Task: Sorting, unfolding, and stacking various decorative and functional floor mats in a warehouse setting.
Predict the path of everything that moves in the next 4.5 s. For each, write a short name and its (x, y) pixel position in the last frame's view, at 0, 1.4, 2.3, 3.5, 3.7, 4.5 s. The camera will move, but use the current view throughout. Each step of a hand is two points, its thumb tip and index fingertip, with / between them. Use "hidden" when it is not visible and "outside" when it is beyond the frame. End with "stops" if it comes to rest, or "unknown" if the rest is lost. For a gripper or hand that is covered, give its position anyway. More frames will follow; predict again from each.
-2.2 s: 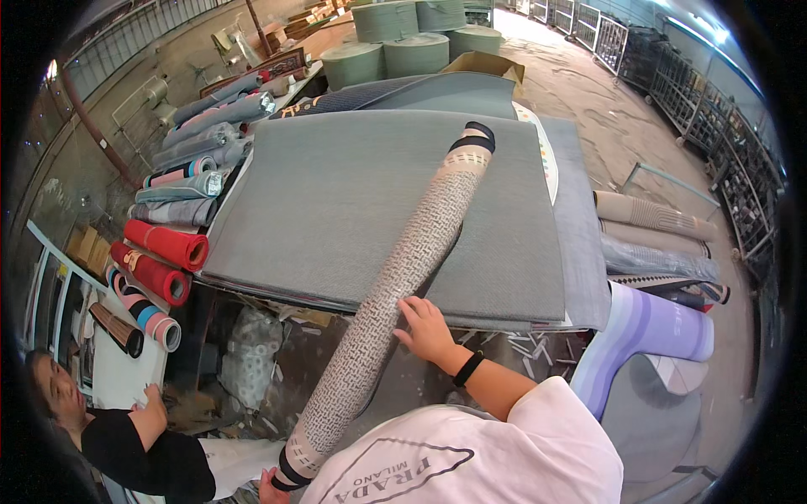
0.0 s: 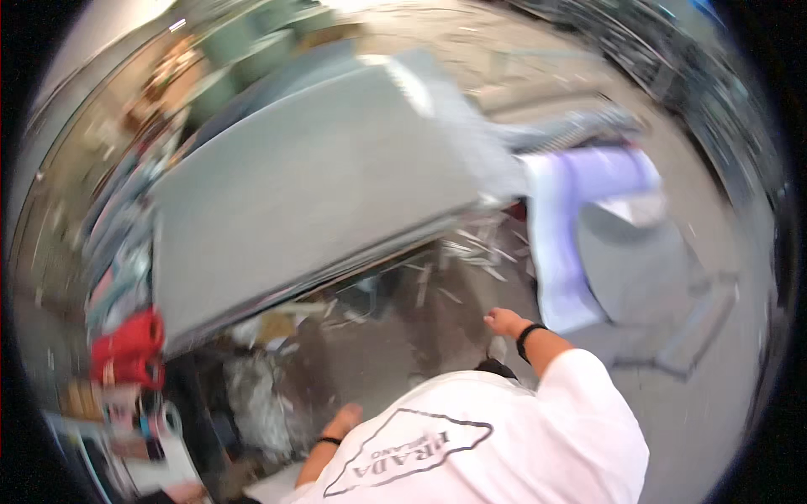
round beige geometric mat with gray backing: (634, 265) (672, 239) (343, 179) (309, 241) (326, 233) (354, 216)
left hand: (358, 411)/(356, 413) (425, 361)/(421, 361) (283, 294)/(300, 280) (292, 344)/(294, 347) (255, 329)/(261, 323) (281, 292)/(285, 286)
right hand: (484, 322)/(489, 317) (644, 324)/(636, 330) (235, 266)/(247, 267) (503, 240)/(504, 233) (507, 221)/(498, 221) (596, 186)/(595, 169)

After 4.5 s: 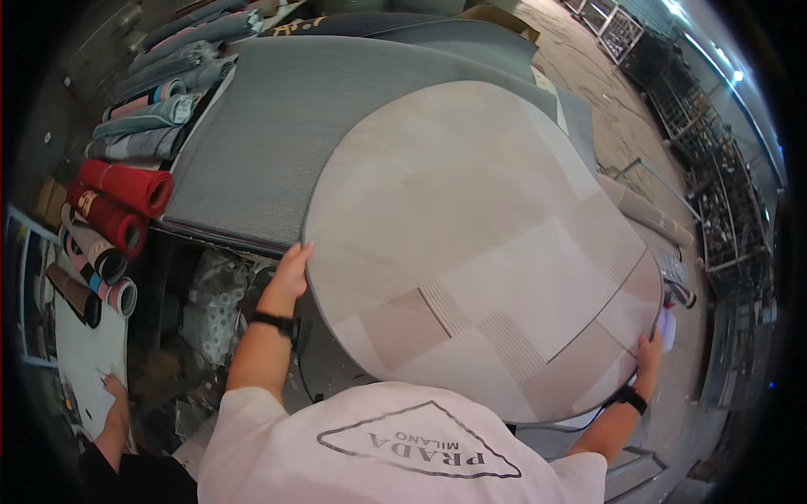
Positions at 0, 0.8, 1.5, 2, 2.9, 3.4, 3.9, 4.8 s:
round beige geometric mat with gray backing: (479, 246) (482, 240) (484, 239) (610, 130) (463, 154) (425, 131) (389, 142) (464, 65)
purple bordered rectangular mat: (666, 328) (666, 328) (666, 328) (666, 328) (666, 328) (666, 328) (666, 328) (621, 357)
left hand: (315, 245)/(321, 239) (325, 244)/(315, 222) (327, 236)/(317, 218) (355, 112)/(330, 95) (352, 171)/(352, 178) (304, 146)/(296, 144) (261, 194)/(245, 193) (439, 341)/(433, 343)

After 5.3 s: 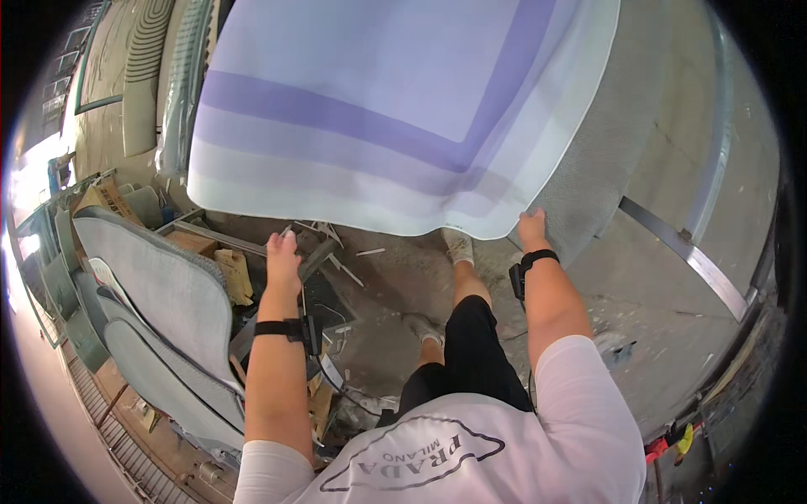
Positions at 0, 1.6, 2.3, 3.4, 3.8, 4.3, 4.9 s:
purple bordered rectangular mat: (391, 76) (289, 56) (300, 66) (177, 393) (179, 394) (215, 385) (234, 391)
gray-backed rectangular mat with white trim: hidden (502, 70) hidden hidden (286, 474) (297, 335) (297, 335)
left hand: (291, 232)/(282, 230) (55, 273)/(68, 234) (109, 241)/(124, 214) outside outside (328, 448)/(336, 437) (336, 472)/(334, 466)
right hand: (521, 213)/(533, 207) (429, 166)/(418, 139) (443, 131)/(464, 135) unknown

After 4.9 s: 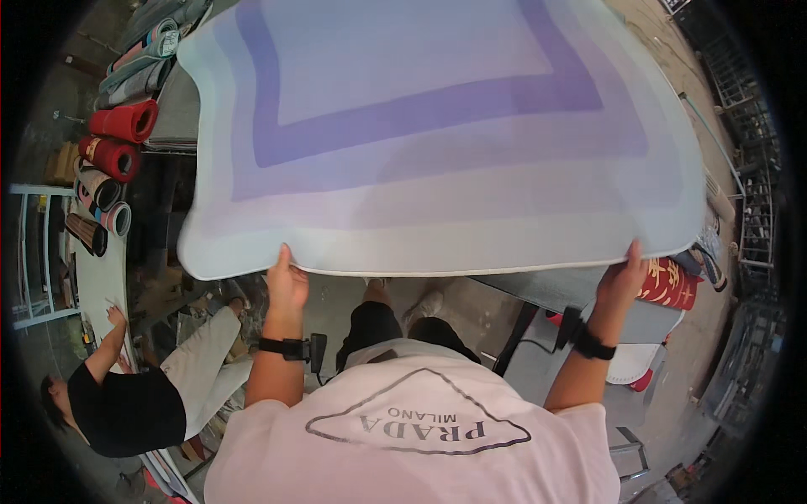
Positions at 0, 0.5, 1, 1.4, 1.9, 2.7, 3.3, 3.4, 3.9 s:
purple bordered rectangular mat: (416, 94) (425, 125) (425, 125) (410, 85) (417, 164) (422, 173) (435, 174) (429, 166) (455, 151)
gray-backed rectangular mat with white trim: (555, 287) (609, 303) (484, 306) (433, 295) (302, 334) (447, 373) (375, 367) (394, 407) (394, 474)
left hand: (279, 243)/(282, 235) (359, 263)/(358, 253) (365, 313)/(374, 315) (343, 338)/(347, 332) (356, 340)/(360, 336) (338, 362)/(346, 355) (272, 386)/(264, 369) (239, 404)/(234, 383) (191, 475)/(154, 428)
right hand: (638, 242)/(636, 229) (524, 294)/(518, 291) (551, 361)/(543, 363) (543, 225)/(521, 222) (512, 376)/(497, 372) (542, 351)/(541, 347) (662, 246)/(657, 233) (629, 205)/(643, 203) (680, 130)/(679, 119)

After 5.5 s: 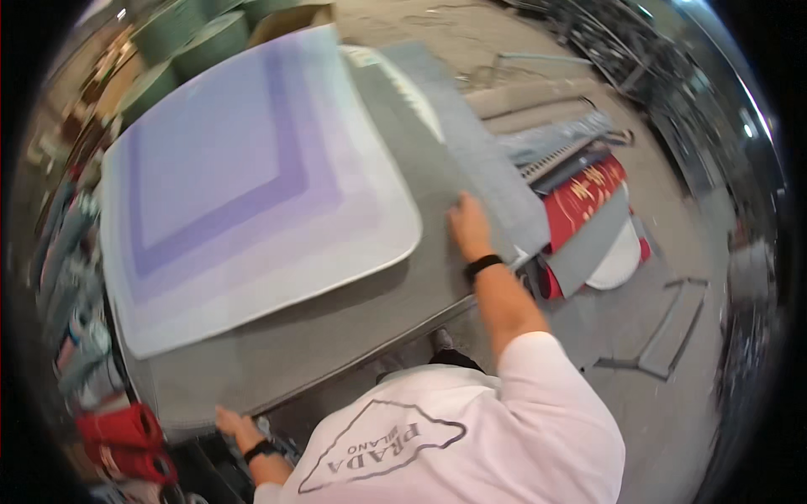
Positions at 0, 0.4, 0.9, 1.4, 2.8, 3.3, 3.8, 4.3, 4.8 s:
purple bordered rectangular mat: (240, 183) (201, 133) stops
gray-backed rectangular mat with white trim: (378, 296) (436, 216) (308, 338) stops
red mat with gold Chinese characters: (583, 202) (583, 202) (572, 200) (602, 200) (524, 215) (186, 280) (226, 240) (258, 262) (262, 245)
left hand: (214, 404)/(222, 403) (238, 348)/(217, 343) (535, 281)/(528, 282) (548, 218)/(543, 226) (513, 360)/(502, 316) (114, 362)/(92, 352) (260, 361)/(255, 342) (238, 405)/(236, 385) (200, 325)/(181, 310)
right hand: (454, 209)/(461, 196) (464, 252)/(468, 233) (543, 248)/(542, 260) (579, 237)/(571, 233) (627, 201)/(629, 187) (314, 340)/(302, 312) (392, 260)/(371, 244) (438, 295)/(419, 288) (366, 261)/(357, 225)

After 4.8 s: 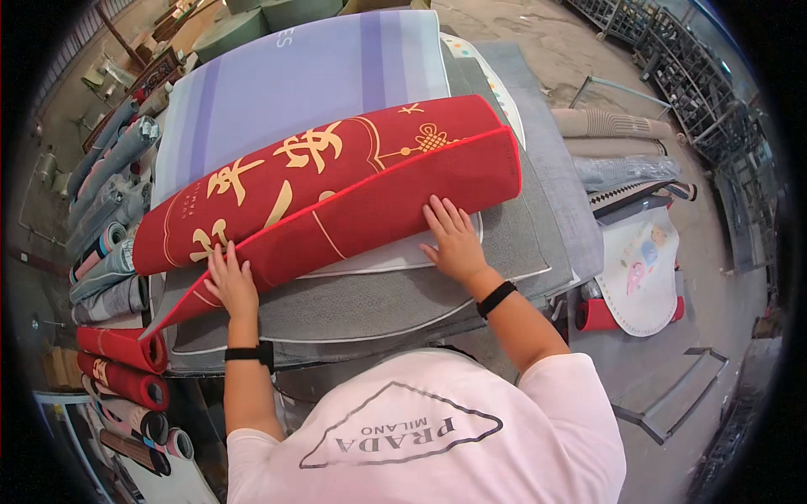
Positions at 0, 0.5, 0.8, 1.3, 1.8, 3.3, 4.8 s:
red mat with gold Chinese characters: (334, 202) (328, 201) (316, 203) (270, 231) (270, 236) (297, 198) (310, 177)
left hand: (245, 264)/(230, 245) (249, 258)/(236, 236) (249, 272)/(235, 250) (298, 346)/(285, 341) (300, 326)/(294, 322) (371, 288)/(383, 268) (236, 349)/(215, 347)
right hand: (431, 243)/(433, 206) (427, 242)/(427, 203) (435, 249)/(432, 214) (372, 237)/(347, 200) (355, 185)/(354, 175) (389, 168)/(381, 148) (524, 225)/(535, 216)

